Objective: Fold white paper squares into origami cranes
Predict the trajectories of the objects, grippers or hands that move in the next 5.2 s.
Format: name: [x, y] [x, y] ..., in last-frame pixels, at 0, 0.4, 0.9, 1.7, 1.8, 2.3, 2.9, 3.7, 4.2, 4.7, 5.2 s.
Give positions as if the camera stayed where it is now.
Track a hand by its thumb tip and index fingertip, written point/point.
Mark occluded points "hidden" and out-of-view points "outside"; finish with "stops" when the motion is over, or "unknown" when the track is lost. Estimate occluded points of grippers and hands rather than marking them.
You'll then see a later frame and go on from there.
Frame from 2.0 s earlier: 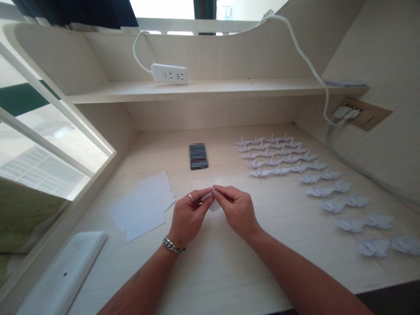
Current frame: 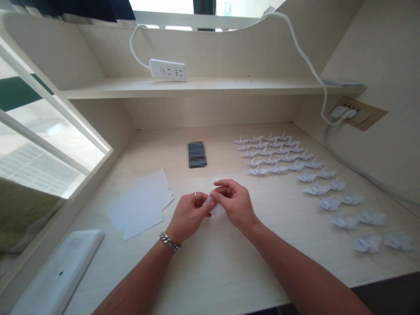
small folded white paper: [213, 203] [209, 193] [206, 193] [206, 193] [207, 194] [210, 198] [208, 199] [212, 190] [213, 195] [213, 198] [209, 202]
left hand: [218, 202]/[215, 203] [211, 193]/[210, 195] [211, 192]/[210, 195] [211, 193]/[209, 197] [212, 194]/[209, 198] [214, 196]/[211, 203] [213, 195]/[209, 203] [211, 196]/[208, 193] [210, 197]/[207, 200] [210, 196]/[207, 198] [201, 187]/[199, 191]
right hand: [212, 194]/[214, 184] [207, 198]/[211, 189] [208, 198]/[212, 190] [209, 195]/[213, 187] [210, 194]/[215, 185] [221, 184]/[226, 179] [210, 193]/[213, 197] [210, 193]/[211, 196] [209, 195]/[212, 196] [207, 199]/[213, 203] [204, 202]/[210, 207]

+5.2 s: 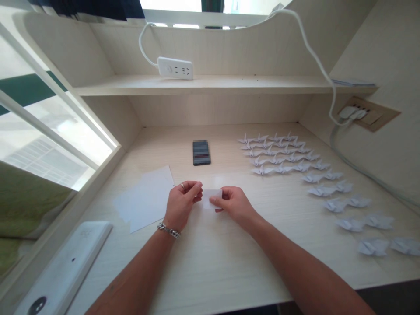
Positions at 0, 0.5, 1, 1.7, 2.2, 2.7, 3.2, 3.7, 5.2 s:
small folded white paper: [212, 199] [215, 192] [217, 190] [211, 197] [212, 200] [211, 200] [210, 203] [212, 202] [212, 192]
left hand: [205, 184]/[203, 188] [217, 193]/[214, 196] [216, 194]/[212, 198] [209, 188]/[206, 188] [211, 190]/[205, 186] [209, 188]/[201, 183] [209, 189]/[198, 183] [212, 193]/[206, 188] [205, 186]/[200, 182]
right hand: [208, 199]/[214, 203] [217, 186]/[219, 193] [221, 186]/[223, 183] [209, 198]/[212, 202] [213, 193]/[216, 196] [214, 191]/[216, 195] [220, 197]/[220, 199] [214, 192]/[216, 197] [213, 191]/[216, 196]

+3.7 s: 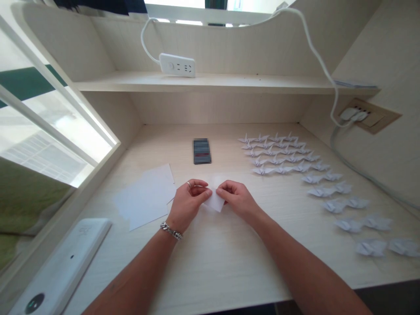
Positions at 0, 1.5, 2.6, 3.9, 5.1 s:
small folded white paper: [213, 200] [213, 191] [214, 200] [211, 205] [210, 206]
left hand: [214, 191]/[207, 186] [207, 184]/[201, 181] [214, 194]/[212, 194] [210, 199]/[210, 197] [210, 199]/[211, 200]
right hand: [215, 191]/[217, 196] [214, 190]/[217, 195] [214, 196]/[215, 196] [212, 201]/[211, 197] [216, 196]/[211, 198]

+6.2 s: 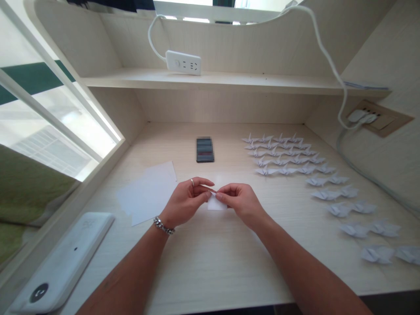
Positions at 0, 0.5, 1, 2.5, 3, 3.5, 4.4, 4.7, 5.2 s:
left hand: [213, 195]/[214, 187] [215, 190]/[210, 184] [214, 189]/[211, 184] [213, 186]/[212, 182] [213, 192]/[209, 189] [211, 189]/[207, 187] [214, 186]/[213, 190] [215, 189]/[214, 195] [211, 184]/[208, 190]

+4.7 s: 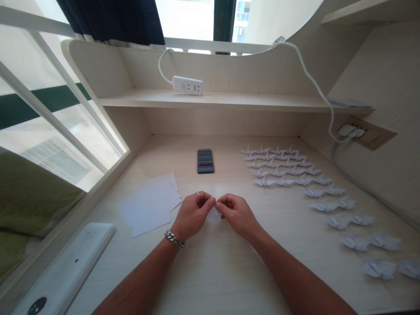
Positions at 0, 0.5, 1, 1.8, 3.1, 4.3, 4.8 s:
small folded white paper: [214, 212] [211, 208] [211, 207] [209, 209] [216, 212] [212, 215] [213, 198]
left hand: [216, 199]/[215, 206] [212, 195]/[210, 201] [213, 195]/[211, 202] [213, 194]/[210, 200] [208, 203]/[207, 205] [210, 195]/[206, 205] [217, 202]/[214, 201]

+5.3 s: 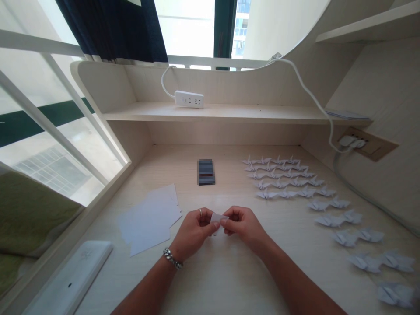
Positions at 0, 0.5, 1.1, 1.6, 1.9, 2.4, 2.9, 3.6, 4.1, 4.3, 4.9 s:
left hand: [223, 223]/[218, 224] [220, 220]/[218, 222] [221, 222]/[217, 222] [221, 221]/[219, 220] [221, 222]/[220, 222] [220, 222]/[221, 223] [219, 223]/[220, 224] [220, 226]/[222, 223] [217, 214]/[218, 211] [219, 216]/[216, 212] [219, 220]/[218, 215]

